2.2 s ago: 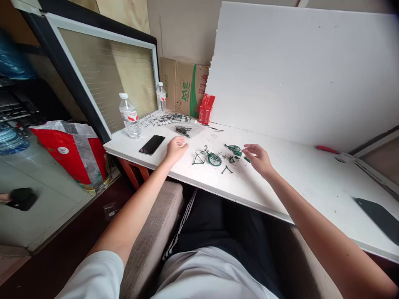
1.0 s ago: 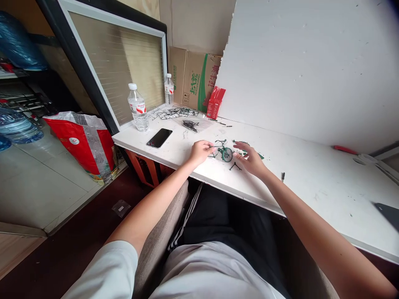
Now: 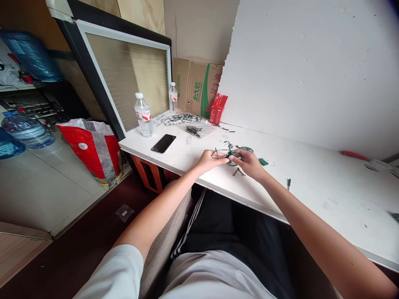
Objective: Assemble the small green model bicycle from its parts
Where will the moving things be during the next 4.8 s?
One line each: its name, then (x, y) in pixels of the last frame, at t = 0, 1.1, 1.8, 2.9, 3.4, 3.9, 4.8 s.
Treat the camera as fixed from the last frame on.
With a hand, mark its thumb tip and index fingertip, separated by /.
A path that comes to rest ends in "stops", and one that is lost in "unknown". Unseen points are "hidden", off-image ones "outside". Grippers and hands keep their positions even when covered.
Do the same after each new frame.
green model bicycle frame with wheel: (229, 154) (237, 155) (235, 155) (234, 155) stops
left hand: (231, 161)/(227, 158) (241, 162)/(235, 160) (241, 161)/(236, 159) (240, 161)/(236, 159) (239, 160)/(235, 159) stops
right hand: (230, 156)/(229, 155) (247, 157)/(246, 162) (243, 154)/(240, 156) (242, 158)/(240, 158) (249, 153)/(244, 156) (239, 172)/(240, 169) (249, 161)/(244, 167)

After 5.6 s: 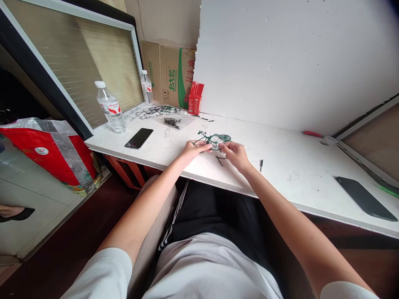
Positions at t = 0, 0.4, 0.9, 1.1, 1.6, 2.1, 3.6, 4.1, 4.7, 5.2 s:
right hand: (220, 143)/(222, 151) (219, 144)/(222, 154) (221, 148)/(220, 146) (223, 147)/(221, 146) (239, 150)/(232, 143) (236, 156)/(228, 146) (232, 155)/(228, 155) (227, 152)/(222, 153) (216, 150)/(217, 152) (226, 150)/(227, 152)

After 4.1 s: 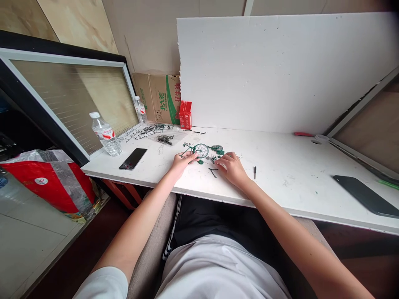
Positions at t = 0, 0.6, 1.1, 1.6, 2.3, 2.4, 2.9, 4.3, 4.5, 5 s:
green model bicycle frame with wheel: (195, 150) (195, 151) (197, 151) (198, 152) (201, 151) (203, 153) (208, 156) (211, 159) stops
left hand: (198, 154)/(197, 154) (199, 154)/(197, 155) (199, 155)/(197, 155) (200, 156)/(198, 156) (205, 155)/(200, 155) (207, 156)/(202, 156) (211, 160)/(208, 160) (215, 164)/(211, 162) stops
right hand: (218, 163)/(214, 164) (208, 162)/(209, 163) (217, 161)/(219, 162) (232, 160)/(236, 167) (225, 161)/(224, 164) (226, 160)/(225, 163) (226, 163)/(226, 155) (227, 165)/(222, 163) (227, 165)/(221, 163) (222, 169)/(219, 166)

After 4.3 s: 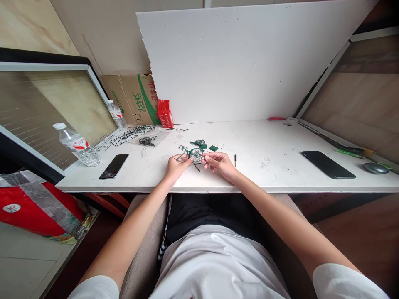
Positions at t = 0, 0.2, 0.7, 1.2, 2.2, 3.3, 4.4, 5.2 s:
right hand: (205, 158)/(201, 156) (205, 157)/(201, 156) (202, 162)/(200, 160) stops

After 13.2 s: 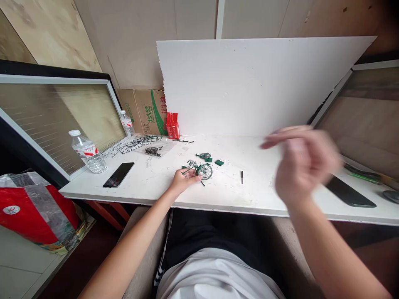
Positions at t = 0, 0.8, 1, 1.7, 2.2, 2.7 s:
green model bicycle frame with wheel: (199, 170) (188, 163) stops
left hand: (203, 178)/(198, 175) (192, 169)/(190, 167) (190, 168)/(188, 166) stops

